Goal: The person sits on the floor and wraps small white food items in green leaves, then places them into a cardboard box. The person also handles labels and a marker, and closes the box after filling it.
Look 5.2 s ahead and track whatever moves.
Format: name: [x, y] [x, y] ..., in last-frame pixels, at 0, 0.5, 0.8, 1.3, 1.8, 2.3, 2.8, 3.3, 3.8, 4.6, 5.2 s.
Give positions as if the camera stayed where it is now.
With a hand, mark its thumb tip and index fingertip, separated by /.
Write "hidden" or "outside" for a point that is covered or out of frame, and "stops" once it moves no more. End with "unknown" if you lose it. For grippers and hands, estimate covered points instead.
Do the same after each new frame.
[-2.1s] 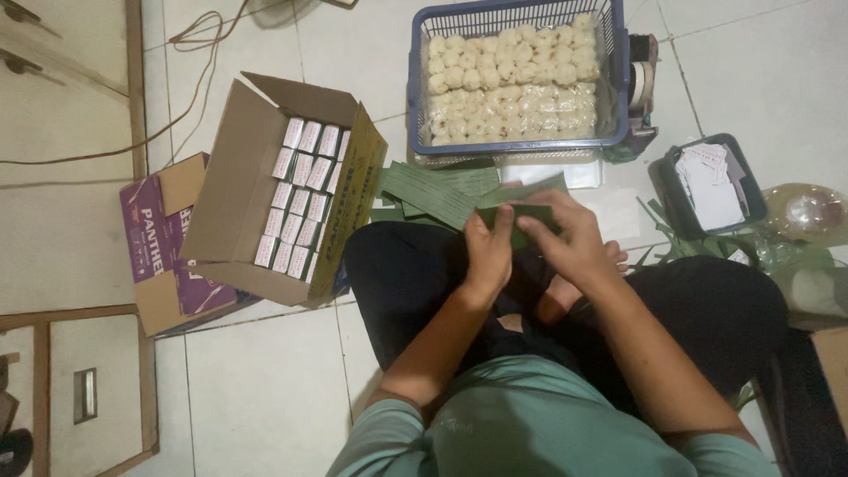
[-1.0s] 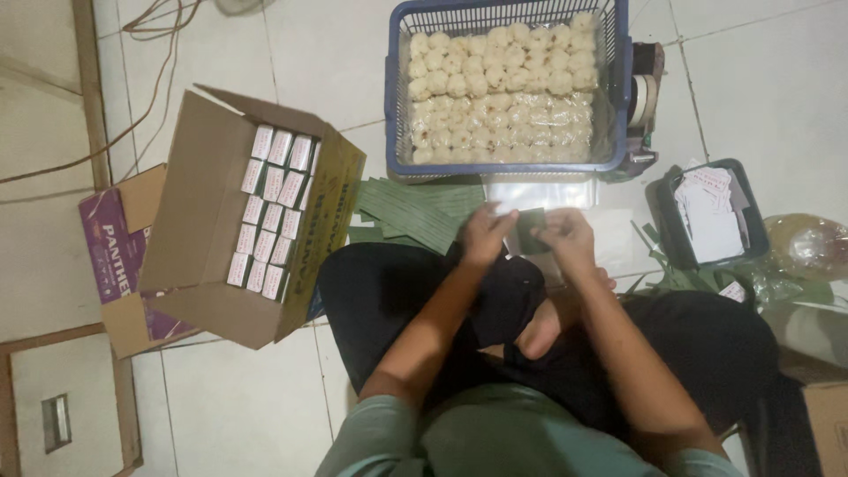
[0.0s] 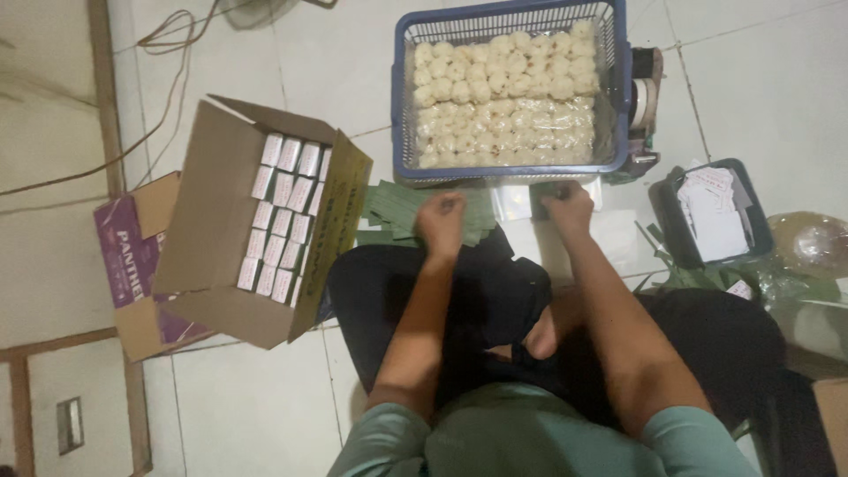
green leaf-wrapped packet: [546, 200] [509, 238] [517, 239] [507, 248] [515, 244] [519, 250] [501, 249] [481, 250] [491, 245] [535, 238] [540, 221]
clear plastic wrapper: [497, 204] [495, 246] [517, 242] hidden hidden hidden hidden hidden hidden hidden hidden
white label with red print: hidden hidden hidden hidden hidden [712, 220] [543, 260] [491, 254] [496, 234] hidden hidden
left hand: [457, 198]/[457, 196] [473, 229]/[483, 226] [523, 248]/[516, 208] [520, 244]/[509, 221] [524, 240]/[517, 212] [527, 245]/[520, 217] [510, 245]/[501, 214] [492, 254]/[481, 224] [500, 248]/[495, 217] [519, 224]/[524, 222] [538, 241]/[537, 231]
right hand: [538, 192]/[554, 176] [520, 240]/[532, 227] [535, 244]/[543, 233] [561, 235]/[559, 226] [683, 216]/[701, 213] [718, 204]/[723, 203] [564, 264]/[562, 255] [507, 253]/[507, 240] [501, 274]/[501, 235] [644, 154]/[641, 153] [616, 186]/[617, 176]

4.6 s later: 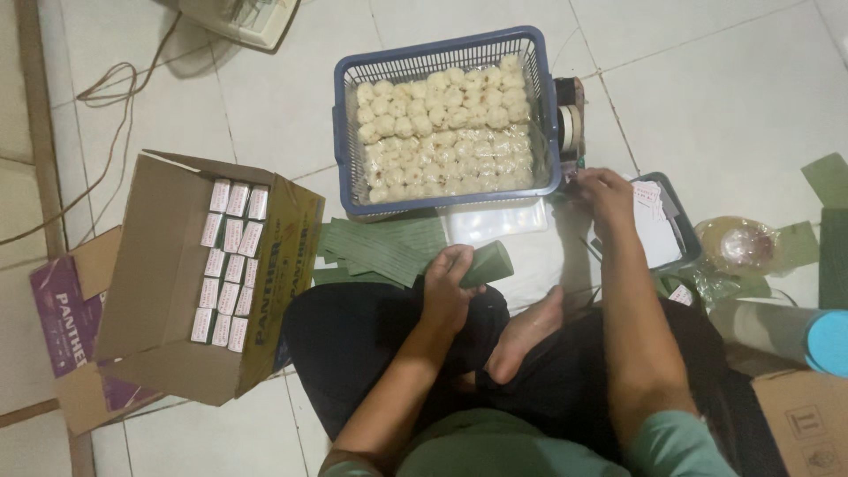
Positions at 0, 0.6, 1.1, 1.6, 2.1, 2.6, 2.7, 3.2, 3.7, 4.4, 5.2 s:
green leaf-wrapped packet: [484, 264] [481, 249] [473, 267] [412, 266] [273, 247] [277, 259] [276, 258] hidden hidden hidden hidden
white label with red print: hidden hidden hidden [414, 265] [274, 245] [277, 256] [276, 254] hidden hidden hidden hidden
thin translucent plastic sheet: [533, 262] [533, 262] hidden hidden hidden hidden hidden hidden [530, 269] [529, 269] [537, 244]
left hand: [467, 252]/[472, 249] [481, 268]/[478, 259] [464, 284]/[461, 274] [408, 290]/[394, 256] [283, 254]/[265, 249] [319, 271]/[299, 270] [317, 271]/[295, 266] [410, 227]/[412, 217] [517, 280]/[518, 279] [539, 292]/[526, 260] [528, 234]/[527, 243]
right hand: [578, 175]/[576, 173] [552, 208]/[552, 199] [487, 275]/[478, 260] [421, 279]/[415, 226] [411, 279]/[404, 253] [423, 306]/[416, 286] [421, 310]/[416, 287] [560, 258]/[560, 248] [547, 255]/[545, 248] [544, 248]/[546, 240] [544, 245]/[562, 223]

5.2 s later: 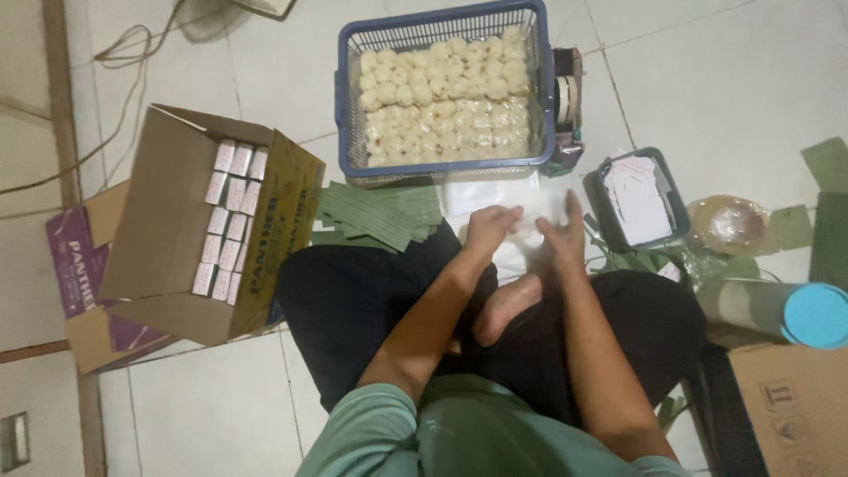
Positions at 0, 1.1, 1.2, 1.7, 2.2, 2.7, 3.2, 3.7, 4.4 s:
thin translucent plastic sheet: [533, 220] [512, 100] [506, 110] [522, 80] outside [510, 68] [495, 64] [491, 125] [483, 232]
small white food ball: hidden hidden hidden hidden hidden hidden hidden [491, 125] [491, 223]
left hand: [523, 208]/[521, 218] [485, 69]/[481, 71] [467, 50]/[463, 62] [485, 65]/[498, 51] [443, 6]/outside [505, 104]/[515, 86] [520, 112]/[523, 93] [495, 103]/[498, 101] [455, 233]/[454, 227]
right hand: [537, 218]/[556, 197] [498, 243]/[489, 234] [493, 250]/[489, 242] [492, 257]/[492, 249] [489, 260]/[491, 252] [486, 264]/[487, 255] [479, 263]/[480, 253] [492, 239]/[494, 236] [489, 230]/[501, 203]

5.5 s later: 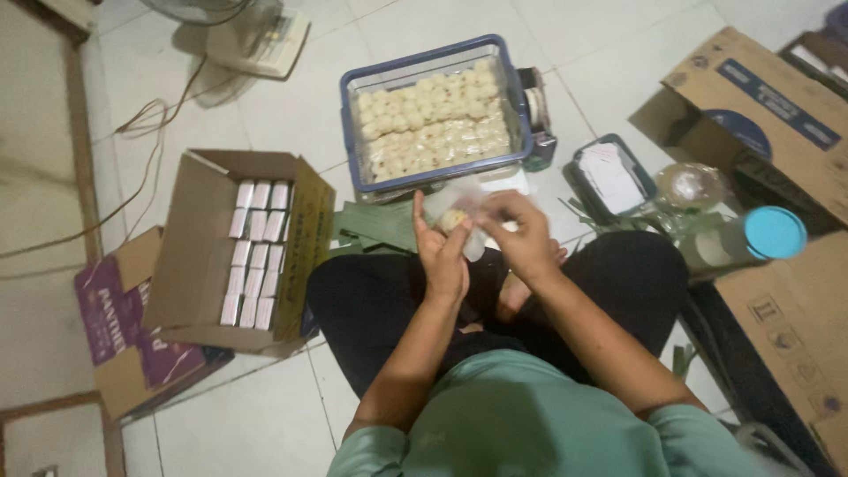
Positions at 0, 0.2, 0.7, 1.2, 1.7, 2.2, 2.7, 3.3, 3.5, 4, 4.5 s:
thin translucent plastic sheet: [460, 216] [457, 216] [486, 222] [486, 251] [483, 241] [510, 235] [482, 231] hidden hidden hidden hidden
small white food ball: [453, 220] [450, 217] [469, 226] [482, 254] [490, 245] [519, 237] [490, 231] [480, 212] hidden hidden hidden
green leaf wrapper: [384, 225] [384, 225] [384, 225] [384, 225] [387, 232] [382, 227] [462, 229] [487, 223] [488, 200] [494, 194] [488, 242]
left hand: [466, 222]/[422, 190] [466, 219]/[437, 186] [477, 224]/[455, 195] [477, 241]/[466, 230] [364, 213]/[329, 206] [350, 222]/[332, 207] [435, 235]/[446, 218] [463, 208]/[479, 177] [498, 206]/[479, 176] [486, 221]/[476, 184] [485, 248]/[466, 233]
right hand: [480, 221]/[481, 201] [487, 233]/[495, 202] [485, 237]/[504, 200] [480, 262]/[489, 228] [501, 250]/[490, 238] [524, 245]/[515, 233] [502, 233]/[494, 222] [497, 223]/[493, 210] [504, 225]/[491, 211] [489, 237]/[499, 201] [493, 259]/[505, 244]

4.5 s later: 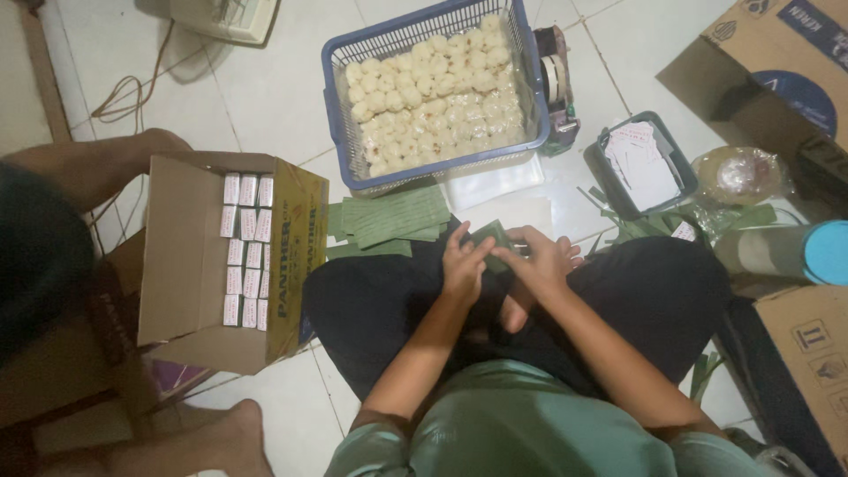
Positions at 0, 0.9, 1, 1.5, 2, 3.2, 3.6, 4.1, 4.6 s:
green leaf wrapper: [492, 244] [520, 219] [509, 210] [502, 202] [475, 227] [486, 245] [500, 244] [481, 227] [454, 244]
clear plastic wrapper: [494, 182] [488, 185] [485, 192] [434, 212] [464, 225] hidden hidden hidden hidden
white label with red print: hidden hidden hidden hidden hidden hidden [638, 166] [642, 159] [494, 227]
left hand: [491, 241]/[470, 221] [440, 185]/[445, 192] [450, 184]/[447, 183] [405, 212]/[403, 210] [469, 229]/[460, 201] [489, 240]/[488, 222] [504, 238]/[505, 218] [494, 225]/[475, 194] [469, 240]/[449, 201]
right hand: [498, 255]/[513, 237] [517, 211]/[526, 192] [504, 202]/[513, 184] [501, 194]/[514, 190] [492, 226]/[500, 215] [634, 172]/[646, 162] [628, 171]/[642, 174] [651, 154]/[656, 147] [499, 221]/[500, 208]

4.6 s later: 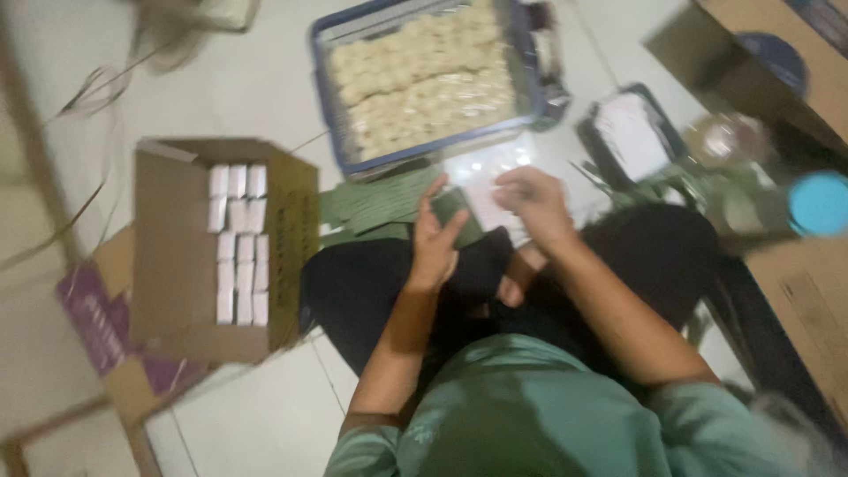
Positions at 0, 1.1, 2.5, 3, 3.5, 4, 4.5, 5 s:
green leaf wrapper: [454, 219] [444, 207] [506, 176] [483, 175] [460, 212] [236, 207] hidden hidden
white label with red print: [492, 201] [445, 192] hidden hidden [456, 206] [232, 206] hidden hidden
left hand: [468, 215]/[446, 178] [450, 205]/[444, 172] [496, 180]/[492, 167] [483, 203]/[486, 190] [456, 235]/[441, 207] [250, 212]/[226, 214] [287, 223]/[260, 201] [578, 225]/[593, 223]
right hand: [497, 195]/[497, 182] [461, 226]/[452, 190] [560, 113]/[564, 113] [496, 179]/[503, 154] [476, 219]/[459, 190] [431, 206]/[418, 161] [419, 278]/[413, 250] [639, 211]/[637, 176]

